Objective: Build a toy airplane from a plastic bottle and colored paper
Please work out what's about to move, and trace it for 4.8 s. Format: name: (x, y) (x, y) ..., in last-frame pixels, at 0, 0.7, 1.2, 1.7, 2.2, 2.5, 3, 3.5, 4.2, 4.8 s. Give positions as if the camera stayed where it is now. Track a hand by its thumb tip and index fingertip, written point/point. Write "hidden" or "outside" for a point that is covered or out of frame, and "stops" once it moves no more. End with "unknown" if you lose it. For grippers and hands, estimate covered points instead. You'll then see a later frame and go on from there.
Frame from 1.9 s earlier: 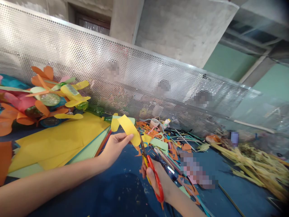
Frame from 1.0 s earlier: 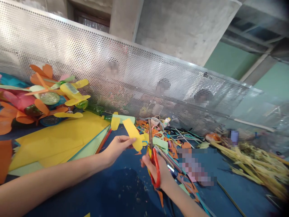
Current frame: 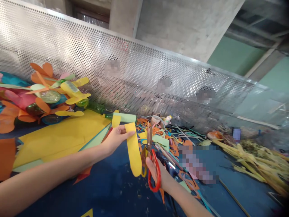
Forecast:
red and yellow handled scissors: (150, 153) (146, 160) (146, 161) (147, 161) (147, 159) (147, 158) (150, 156) (150, 154) (150, 161) (151, 160)
short rounded yellow paper strip: (134, 149) (130, 163) (134, 160) (137, 164) (131, 162) (129, 158) (122, 147) (125, 143) (118, 134) (120, 139)
left hand: (136, 132)/(136, 131) (142, 141)/(142, 141) (141, 141)/(142, 141) (141, 141)/(142, 142) (140, 139)/(141, 141) (139, 138)/(140, 141) (136, 136)/(135, 134) (145, 156)/(142, 160) (131, 133)/(133, 142) (134, 139)/(135, 151)
right hand: (143, 158)/(142, 163) (143, 167)/(140, 169) (144, 163)/(144, 175) (147, 161)/(143, 174) (146, 160)/(149, 173) (145, 159)/(150, 173) (144, 156)/(154, 167) (147, 155)/(155, 168) (155, 167)/(146, 178) (151, 164)/(143, 173)

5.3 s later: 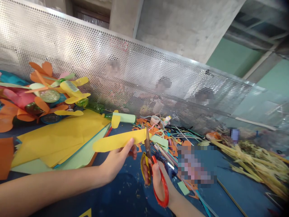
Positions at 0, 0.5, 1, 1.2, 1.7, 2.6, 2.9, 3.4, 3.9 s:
short rounded yellow paper strip: (120, 140) (118, 136) (118, 130) (118, 126) (120, 122) (122, 121) (123, 122) stops
left hand: (133, 140)/(135, 152) (131, 137)/(134, 146) (130, 133)/(131, 143) (129, 131)/(131, 141) (127, 128)/(131, 132) (130, 128)/(132, 129) (131, 130)/(132, 132) (135, 134)/(135, 135) (134, 134)/(135, 136)
right hand: (151, 161)/(146, 175) (150, 161)/(148, 172) (149, 160)/(151, 173) (147, 160)/(152, 173) (145, 159)/(152, 172) (144, 159)/(151, 173) (144, 162)/(143, 177) (145, 162)/(142, 176) (144, 160)/(149, 174)

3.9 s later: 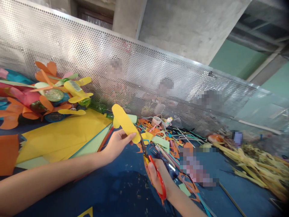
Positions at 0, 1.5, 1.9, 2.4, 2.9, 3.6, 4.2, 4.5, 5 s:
red and yellow handled scissors: (147, 159) (149, 156) (152, 153) (141, 166) (138, 179) (136, 175) stops
short rounded yellow paper strip: (126, 124) (136, 143) (133, 139) (120, 134) (131, 151) (134, 153) (136, 156) (137, 157) (137, 159)
left hand: (136, 135)/(137, 136) (138, 137)/(139, 139) (135, 134)/(136, 135) (120, 128)/(122, 130) (130, 144)/(134, 148) (134, 157)/(137, 159) (135, 167)/(138, 170) stops
right hand: (146, 161)/(151, 174) (138, 158)/(145, 159) (147, 156)/(142, 164) (139, 167)/(148, 169) (136, 176)/(139, 166) (137, 165)/(135, 165) (140, 159)/(141, 157) (142, 157)/(141, 160) (140, 159)/(140, 161)

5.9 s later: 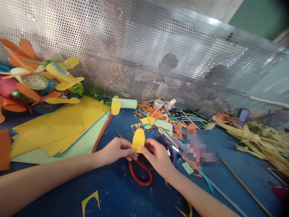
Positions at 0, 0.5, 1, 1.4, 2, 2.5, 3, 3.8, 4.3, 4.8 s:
red and yellow handled scissors: (138, 161) (138, 161) (138, 161) (138, 161) (138, 161) (135, 154) (144, 142) (146, 141) stops
short rounded yellow paper strip: (138, 141) (138, 138) (136, 137) (136, 137) (137, 137) (122, 120) (127, 123) (132, 144) (127, 147) (126, 149)
left hand: (138, 151)/(139, 154) (137, 149)/(139, 152) (137, 148)/(139, 149) (137, 148)/(139, 149) (137, 149)/(138, 147) (125, 129)/(125, 128) (127, 133)/(123, 121) (125, 156)/(128, 147) (120, 155)/(117, 154) (121, 155)/(122, 153)
right hand: (140, 147)/(141, 148) (139, 149)/(140, 152) (139, 149)/(139, 149) (140, 148)/(140, 150) (141, 147)/(140, 147) (137, 161)/(139, 151) (146, 149)/(147, 143) (131, 154)/(131, 151) (127, 155)/(126, 152) (128, 155)/(128, 155)

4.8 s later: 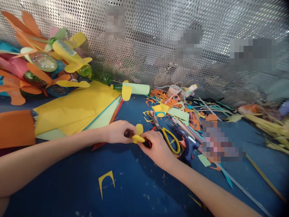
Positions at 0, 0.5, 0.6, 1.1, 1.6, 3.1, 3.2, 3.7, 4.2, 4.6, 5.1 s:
short rounded yellow paper strip: (138, 136) (138, 136) (138, 136) (138, 138) (138, 136) (133, 120) (132, 120) (134, 121) (135, 121) (134, 122) (138, 130)
long rounded yellow paper strip: (161, 108) (161, 108) (161, 108) (161, 108) (161, 108) (161, 108) (161, 108) (166, 108) (168, 110) (171, 113) (163, 121)
left hand: (133, 141)/(134, 139) (132, 140)/(132, 142) (131, 140)/(132, 142) (129, 142)/(135, 144) (132, 143)/(131, 144) (135, 127)/(135, 126) (135, 126)/(134, 127) (134, 126)/(132, 129) (135, 125)/(136, 112) (136, 120)/(136, 113) (166, 117)/(164, 117)
right hand: (140, 142)/(140, 142) (139, 142)/(139, 143) (139, 142)/(138, 143) (141, 144)/(138, 144) (140, 144)/(142, 145) (167, 110)/(167, 109) (169, 108)/(168, 105) (175, 107)/(174, 103) (177, 107)/(178, 104) (179, 111)/(178, 108) (169, 118)/(167, 117)

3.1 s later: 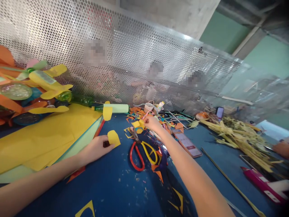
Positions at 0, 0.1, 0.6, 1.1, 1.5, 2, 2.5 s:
short rounded yellow paper strip: (114, 139) (113, 139) (115, 140) (115, 140) (114, 141) (118, 148) (118, 148)
long rounded yellow paper strip: (139, 124) (140, 124) (143, 123) (144, 125) (145, 127) (138, 136) (137, 138)
left hand: (116, 145)/(116, 145) (115, 145)/(115, 146) (115, 145)/(113, 148) (115, 143)/(116, 131) (115, 139)/(116, 132) (141, 132)/(140, 132) (139, 135)/(139, 135)
right hand: (145, 124)/(144, 124) (146, 123)/(145, 120) (150, 122)/(149, 119) (151, 122)/(151, 119) (151, 126)/(150, 123) (143, 132)/(142, 131) (143, 133)/(141, 133)

